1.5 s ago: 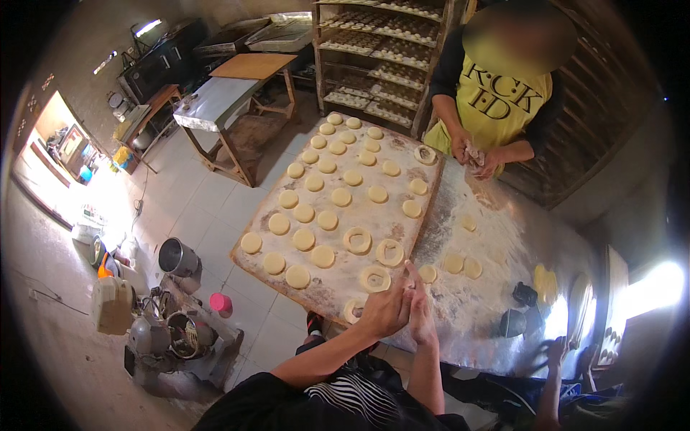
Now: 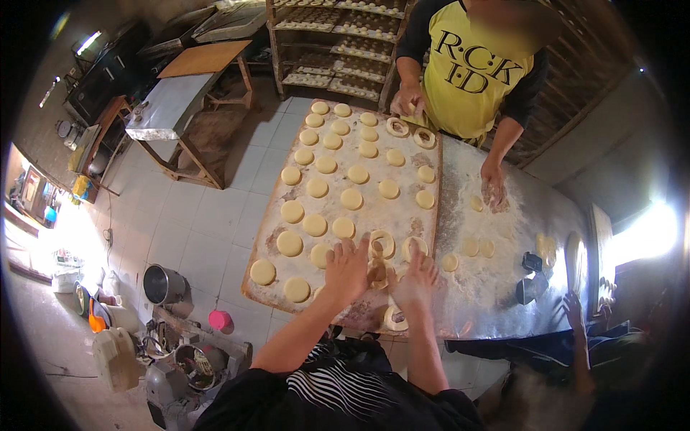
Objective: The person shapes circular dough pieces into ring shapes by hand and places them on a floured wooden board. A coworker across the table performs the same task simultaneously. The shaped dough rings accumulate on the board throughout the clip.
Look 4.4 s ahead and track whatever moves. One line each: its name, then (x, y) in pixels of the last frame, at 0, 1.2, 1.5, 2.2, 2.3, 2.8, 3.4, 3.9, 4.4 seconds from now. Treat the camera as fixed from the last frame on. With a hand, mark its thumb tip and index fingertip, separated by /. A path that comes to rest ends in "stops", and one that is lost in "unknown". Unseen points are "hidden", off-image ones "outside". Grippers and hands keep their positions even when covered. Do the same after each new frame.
round dough piece: hidden (334, 274) (462, 293) (500, 285) (495, 286) (470, 299) (416, 299) (393, 306) (363, 306)
round dough piece: (320, 255) (319, 256) (416, 279) hidden hidden hidden (472, 278) stops
left hand: (375, 267)/(364, 233) (330, 261)/(321, 247) (419, 282)/(422, 269) (496, 292)/(489, 284) (485, 295)/(485, 282) (465, 297)/(468, 290) (398, 283)/(397, 280) (382, 283)/(382, 283) (352, 291)/(339, 263)
right hand: (396, 273)/(420, 242) (332, 286)/(340, 269) (462, 296)/(467, 287) (489, 290)/(498, 278) (485, 282)/(495, 272) (489, 276)/(469, 258) (451, 272)/(418, 247) (424, 286)/(407, 258) (382, 305)/(412, 272)

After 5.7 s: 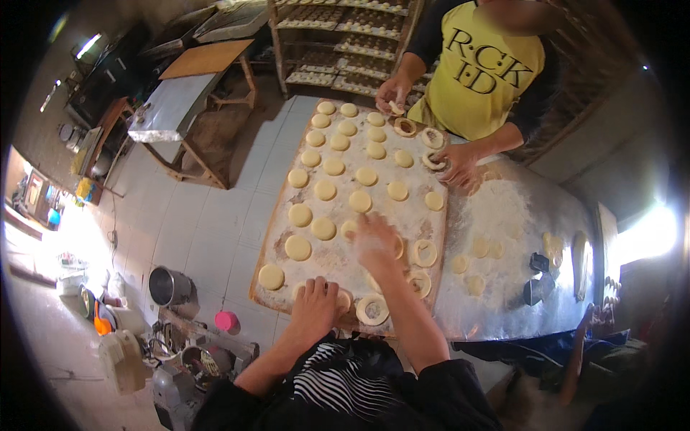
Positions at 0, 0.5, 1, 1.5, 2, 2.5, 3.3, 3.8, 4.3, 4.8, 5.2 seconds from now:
round dough piece: (351, 230) (491, 290) (502, 293) (503, 293) (464, 316) (398, 302) (342, 272) stops
round dough piece: (340, 302) (433, 297) hidden hidden hidden (475, 285) stops
round dough piece: (298, 248) (298, 248) (298, 248) (298, 248) (298, 248) (298, 248) (298, 248) (287, 248) (434, 267) (486, 277) (519, 282)
round dough piece: (323, 227) (323, 227) (323, 227) (323, 227) (323, 227) (323, 227) (325, 227) (325, 227) (475, 282) (508, 265) (503, 276)
left hand: (336, 301)/(331, 288) (429, 308)/(437, 295) (498, 273)/(498, 262) (498, 296)/(502, 286) (447, 301)/(438, 282) (381, 280)/(381, 276) (340, 228)/(323, 208) (302, 248)/(294, 242) (422, 272)/(428, 260) (501, 278)/(506, 265) (513, 291)/(511, 282)
right hand: (352, 230)/(357, 218) (487, 290)/(490, 282) (498, 294)/(503, 288) (497, 279)/(508, 265) (485, 305)/(448, 279) (385, 311)/(380, 298) (369, 239)/(399, 213) (337, 233)/(339, 220) (475, 278)/(480, 271) (506, 265)/(512, 260) (507, 277)/(519, 260)

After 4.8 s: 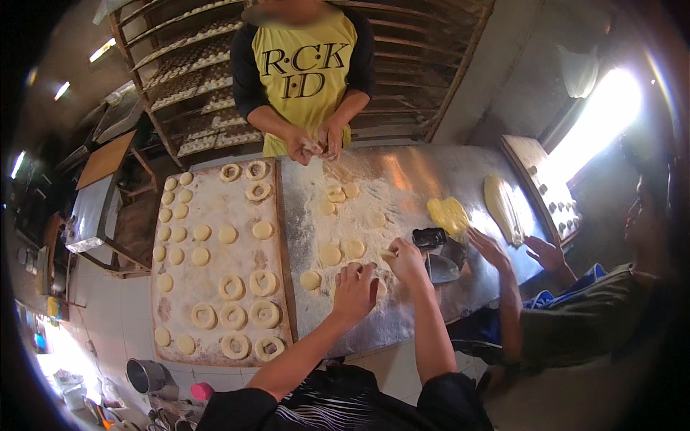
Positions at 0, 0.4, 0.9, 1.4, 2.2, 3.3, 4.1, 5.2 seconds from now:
round dough piece: (318, 288) (369, 279) (285, 311) (222, 320) (198, 297) (203, 290) stops
round dough piece: (388, 256) (382, 271) (374, 292) stops
round dough piece: (185, 345) (185, 345) (185, 345) (185, 345) (185, 345) (185, 345) (387, 259) (279, 306)
round dough piece: (165, 282) (165, 282) (165, 282) (165, 282) (165, 282) (165, 280) (363, 321) hidden
left hand: (373, 276)/(372, 261) (370, 290)/(366, 280) (287, 308)/(286, 293) (229, 305)/(225, 298) (202, 276)/(196, 261) (182, 286)/(176, 277) (365, 321)/(368, 309) (291, 306)/(281, 281)
right hand: (386, 257)/(392, 249) (370, 274)/(376, 252) (321, 283)/(301, 272) (233, 298)/(211, 279) (197, 273)/(203, 261) (201, 341)/(206, 334) (391, 258)/(395, 248) (313, 283)/(295, 264)

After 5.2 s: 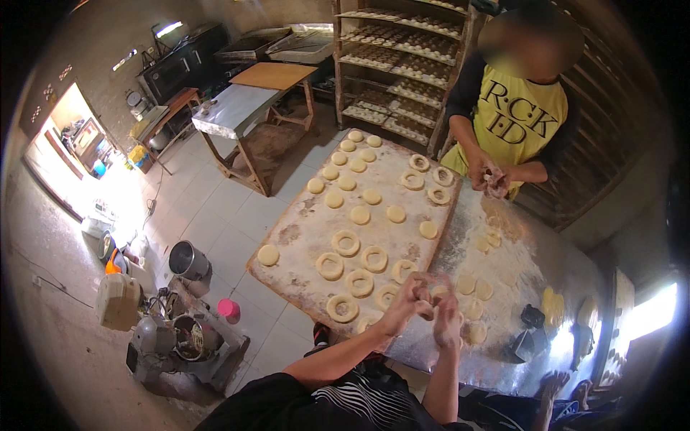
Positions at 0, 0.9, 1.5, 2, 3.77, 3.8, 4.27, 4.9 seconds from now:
round dough piece: (428, 302) (333, 277) (313, 282) (312, 294) stops
round dough piece: (267, 254) (267, 254) (267, 254) (267, 254) (464, 337) (462, 337) (426, 327) (321, 287)
left hand: (429, 306)/(434, 282) (331, 263)/(335, 263) (318, 256)/(309, 237) (313, 292)/(316, 260) (458, 345)/(455, 332) (454, 345)/(452, 332) (409, 321)/(416, 305) (327, 273)/(334, 277)
right hand: (459, 299)/(444, 274) (348, 270)/(352, 246) (339, 278)/(372, 255) (322, 301)/(341, 268) (461, 331)/(476, 315) (461, 326)/(477, 312) (435, 329)/(436, 302) (318, 297)/(333, 269)

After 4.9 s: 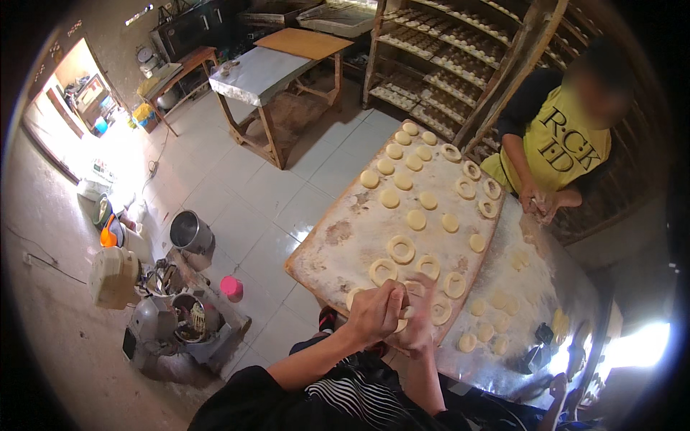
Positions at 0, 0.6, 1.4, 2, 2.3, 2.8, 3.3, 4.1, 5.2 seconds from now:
round dough piece: (467, 342) (467, 342) (467, 342) (467, 342) (485, 344) (516, 357) (501, 361) (361, 285) (304, 259)
round dough piece: (403, 312) (360, 281) (333, 274) (330, 282) stops
left hand: (400, 291)/(402, 294) (343, 258)/(349, 252) (334, 284)/(325, 247) (347, 279)/(341, 245) (447, 342)/(445, 326) (470, 350)/(484, 333) (470, 327)/(468, 313) (366, 270)/(365, 272) (307, 267)/(292, 237)
right hand: (383, 314)/(401, 285) (380, 277)/(377, 246) (337, 285)/(351, 252) (472, 357)/(479, 353) (460, 342)/(469, 339) (482, 341)/(500, 325) (504, 331)/(484, 307) (374, 274)/(374, 254) (314, 262)/(332, 227)

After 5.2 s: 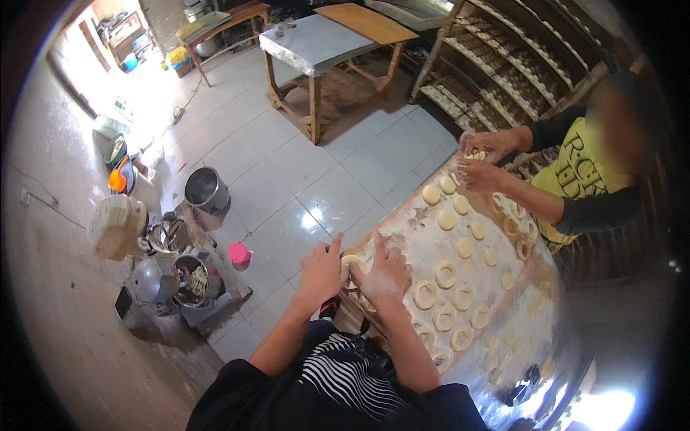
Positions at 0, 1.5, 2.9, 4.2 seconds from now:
round dough piece: hidden (487, 369) (424, 292) hidden
left hand: (347, 269)/(337, 234) (492, 374)/(503, 364) (437, 272)/(431, 261) (478, 337)/(480, 319)
right hand: (357, 266)/(383, 234) (488, 382)/(502, 361) (445, 279)/(445, 255) (485, 333)/(490, 337)

